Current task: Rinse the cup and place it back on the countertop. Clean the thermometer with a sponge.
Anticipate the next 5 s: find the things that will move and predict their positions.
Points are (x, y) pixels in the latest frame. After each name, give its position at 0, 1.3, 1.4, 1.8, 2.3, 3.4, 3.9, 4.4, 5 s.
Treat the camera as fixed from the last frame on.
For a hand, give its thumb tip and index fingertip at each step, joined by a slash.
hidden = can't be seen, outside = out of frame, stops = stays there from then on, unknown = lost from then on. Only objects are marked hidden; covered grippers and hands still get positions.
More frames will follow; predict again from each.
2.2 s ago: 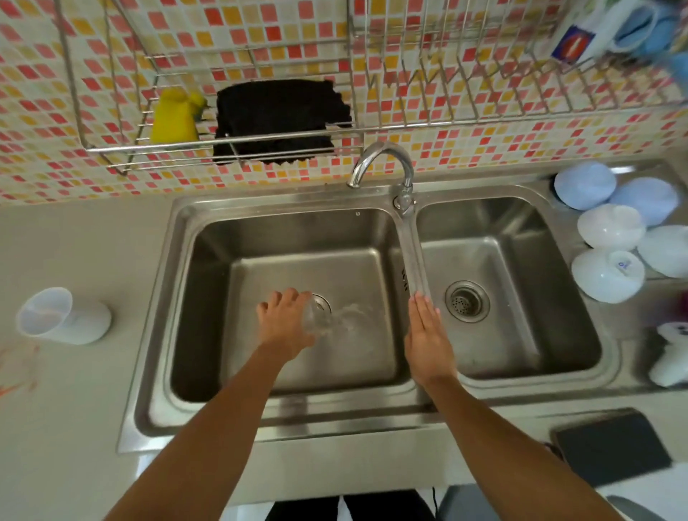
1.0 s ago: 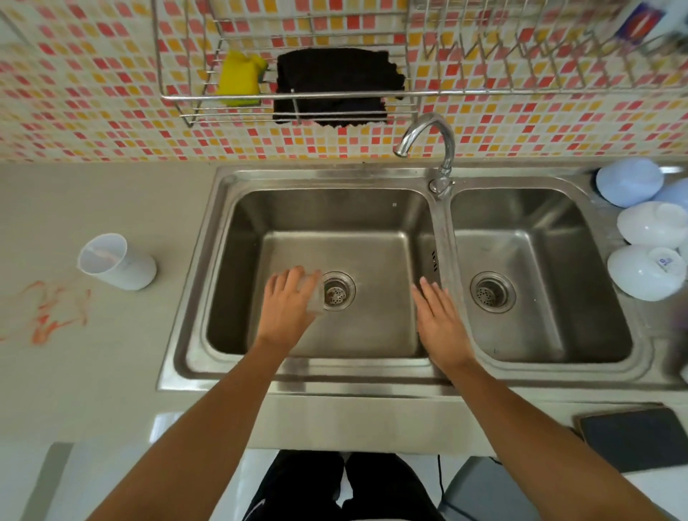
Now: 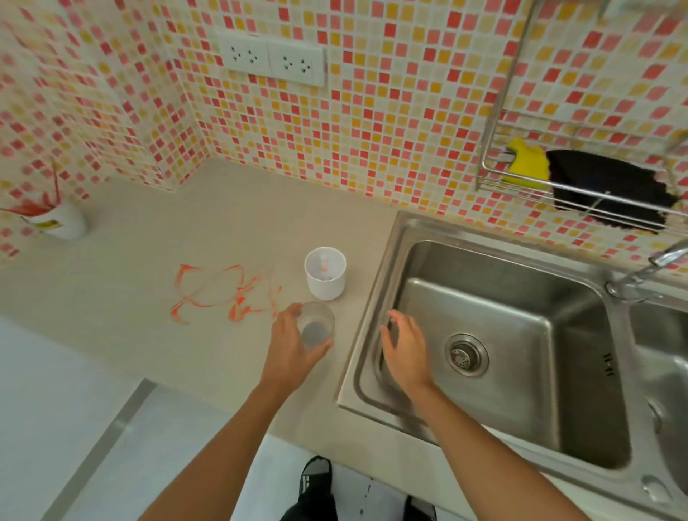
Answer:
white stick thermometer: (324, 264) (319, 265) (321, 260) (348, 244) (473, 242) (508, 261) (547, 271) (551, 270) (517, 272)
yellow and green sponge: (528, 164) (528, 164) (528, 164) (528, 164) (524, 157) (625, 185) (571, 270) (570, 264) (529, 275)
left hand: (332, 340)/(298, 306) (303, 272)/(312, 263) (302, 264)/(312, 256) (342, 231)/(343, 234) (462, 230)/(465, 228) (491, 257)/(497, 257) (545, 267)/(548, 269) (548, 263)/(547, 266) (516, 262)/(520, 278)
right hand: (384, 329)/(387, 314) (313, 282)/(335, 248) (312, 279)/(336, 248) (388, 253)/(393, 234) (528, 157)/(534, 136) (629, 185)/outside (577, 288)/(577, 260) (580, 280)/(584, 254) (528, 292)/(540, 261)

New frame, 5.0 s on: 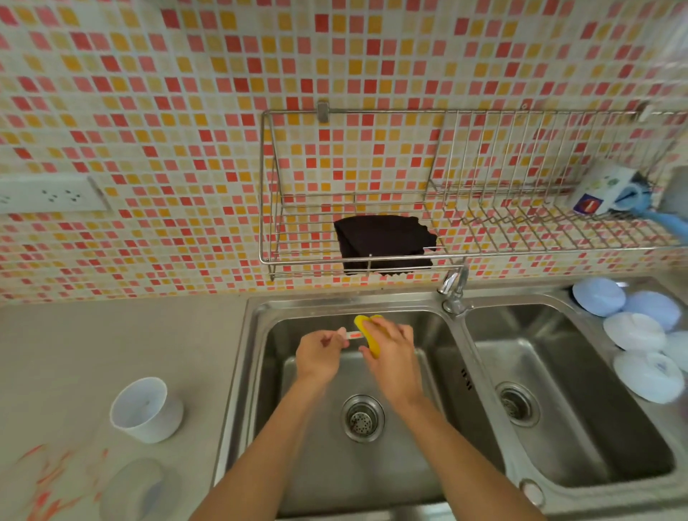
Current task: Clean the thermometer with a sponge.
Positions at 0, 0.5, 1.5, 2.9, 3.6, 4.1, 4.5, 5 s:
white stick thermometer: (350, 335) (352, 339) (354, 330) (355, 328) (348, 331) (371, 342) (406, 327) (428, 328)
yellow and green sponge: (365, 331) (364, 332) (368, 320) (374, 326) (362, 327) (386, 341) (418, 320) (439, 323)
left hand: (343, 328)/(350, 343) (348, 343)/(348, 335) (351, 330)/(351, 328) (348, 335)/(349, 325) (345, 324)/(349, 337) (366, 331)/(371, 345) (398, 329)/(401, 327) (424, 329)/(420, 322)
right hand: (365, 352)/(362, 320) (366, 345)/(360, 332) (376, 340)/(363, 316) (369, 335)/(364, 322) (365, 351)/(357, 322) (389, 368)/(379, 335) (423, 344)/(415, 314) (448, 342)/(435, 313)

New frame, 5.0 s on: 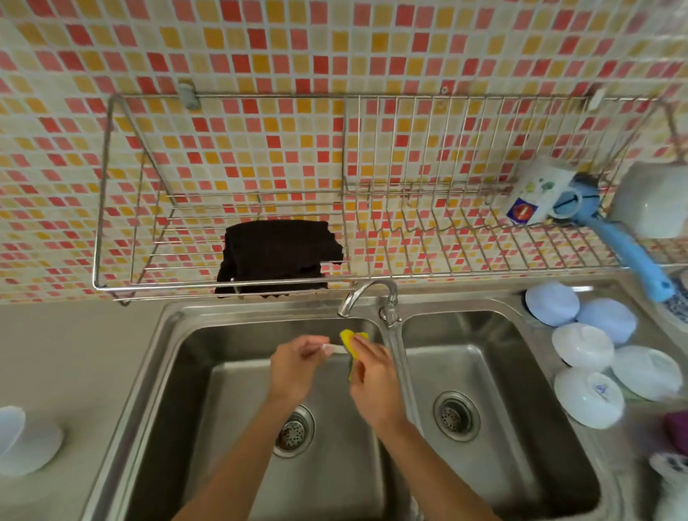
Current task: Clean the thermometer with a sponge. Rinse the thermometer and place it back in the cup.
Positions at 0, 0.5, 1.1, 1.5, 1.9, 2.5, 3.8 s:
white stick thermometer: (335, 349) (347, 334) (347, 342) (348, 341) (311, 361) (270, 370) (275, 377)
yellow and green sponge: (353, 342) (382, 334) (378, 337) (386, 346) (355, 366) (337, 366) (380, 342)
left hand: (330, 351)/(328, 342) (337, 336)/(334, 326) (350, 334)/(347, 324) (348, 331)/(347, 322) (301, 357)/(299, 347) (258, 365)/(253, 356) (266, 374)/(260, 379)
right hand: (358, 365)/(345, 333) (388, 344)/(396, 311) (385, 349)/(392, 311) (391, 356)/(401, 321) (350, 353)/(353, 336) (323, 351)/(322, 343) (375, 343)/(371, 334)

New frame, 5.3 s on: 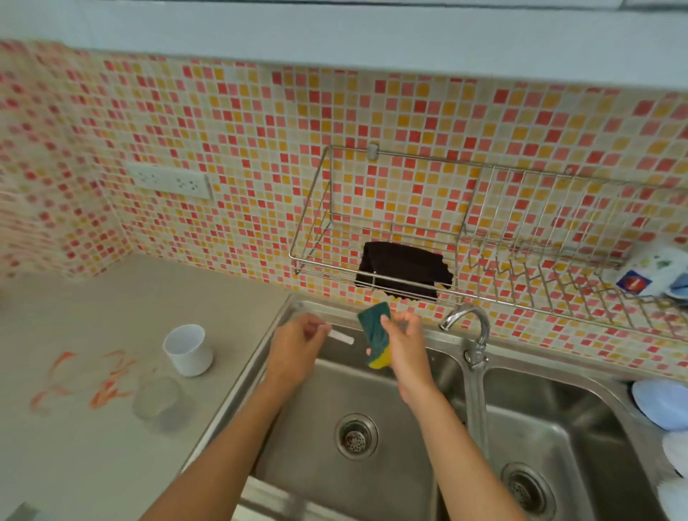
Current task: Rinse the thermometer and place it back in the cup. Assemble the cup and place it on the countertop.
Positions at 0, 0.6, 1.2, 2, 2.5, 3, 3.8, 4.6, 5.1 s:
clear plastic cup: (160, 403) (160, 403) (160, 403) (160, 403) (160, 403) (156, 400) (160, 369) hidden hidden
white cup-shaped cover: (188, 349) (188, 349) (188, 349) (189, 347) (187, 344) (208, 368) (161, 342) (173, 350) (172, 350)
white stick thermometer: (339, 335) (294, 328) (249, 320) (175, 342) (180, 340) (197, 346) hidden hidden hidden
yellow and green sponge: (376, 333) (348, 231) (343, 244) (338, 258) stops
left hand: (328, 324)/(326, 328) (282, 315)/(280, 319) (238, 311)/(238, 312) (171, 336)/(173, 334) (171, 336)/(179, 325) (146, 422)/(162, 382) (166, 384)/(159, 339) (174, 373)/(175, 336) (137, 359)/(141, 326)
right hand: (385, 317)/(389, 318) (350, 229)/(350, 226) (323, 246)/(322, 255) (181, 362)/(201, 334) (167, 363)/(199, 330) (190, 369)/(228, 352) (148, 352)/(165, 314) (194, 333)/(189, 335) (200, 331)/(212, 325)

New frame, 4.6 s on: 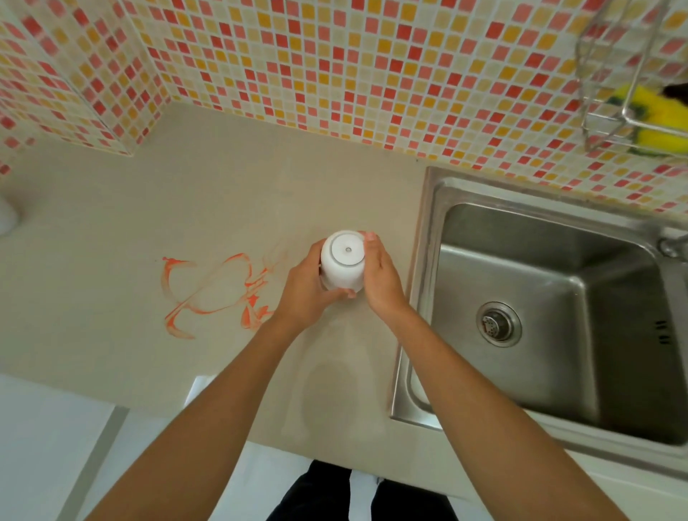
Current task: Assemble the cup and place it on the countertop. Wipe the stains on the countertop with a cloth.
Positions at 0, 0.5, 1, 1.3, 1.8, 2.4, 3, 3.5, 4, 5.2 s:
white cup-shaped cover: (344, 260) (345, 261) (345, 261) (345, 261) (345, 261) (345, 261) (350, 259) (347, 248) (246, 183) (155, 185)
black cloth: (676, 93) (676, 93) (676, 93) (682, 144) (680, 142) outside (384, 315) (381, 324) (373, 256) (340, 247)
left hand: (360, 292)/(339, 240) (307, 277)/(293, 229) (681, 150)/outside outside outside (599, 201)/(584, 127) (372, 292)/(341, 244) (363, 280)/(340, 225) (275, 215)/(229, 161) (178, 215)/(136, 167)
right hand: (367, 237)/(351, 237) (400, 240)/(397, 226) outside outside outside outside (370, 334)/(364, 327) (348, 318)/(372, 294) (337, 240)/(359, 220) (287, 227)/(312, 212)

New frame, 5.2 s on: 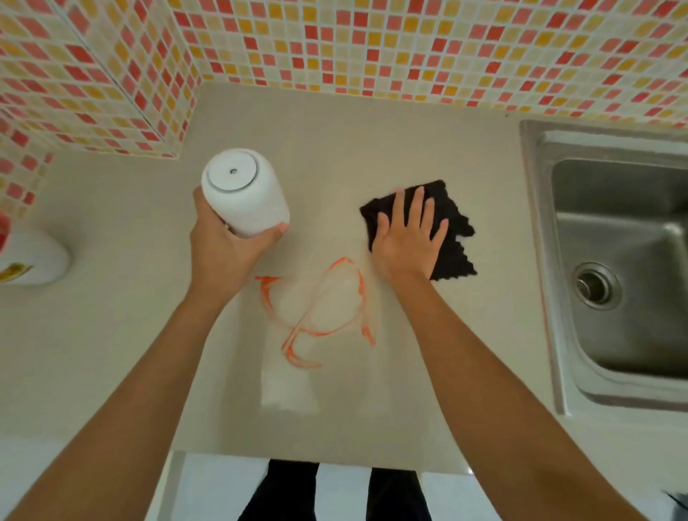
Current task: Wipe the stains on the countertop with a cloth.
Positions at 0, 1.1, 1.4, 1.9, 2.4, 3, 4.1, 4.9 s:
white cup-shaped cover: (244, 192) (203, 167) (195, 157) (211, 159) (231, 149) (292, 136) (289, 121) (290, 101)
black cloth: (419, 230) (374, 225) (326, 261) (316, 277) (363, 322) (317, 329) (416, 316) (340, 230)
left hand: (285, 226)/(222, 173) (246, 202)/(179, 147) (241, 194)/(174, 139) (256, 196)/(191, 144) (267, 190)/(209, 127) (317, 184)/(275, 115) (318, 167)/(272, 99) (324, 144)/(273, 75)
right hand: (387, 218)/(407, 195) (339, 217)/(358, 192) (290, 254)/(312, 223) (272, 279)/(286, 247) (313, 332)/(326, 293) (259, 362)/(262, 321) (371, 333)/(370, 297) (289, 236)/(297, 208)

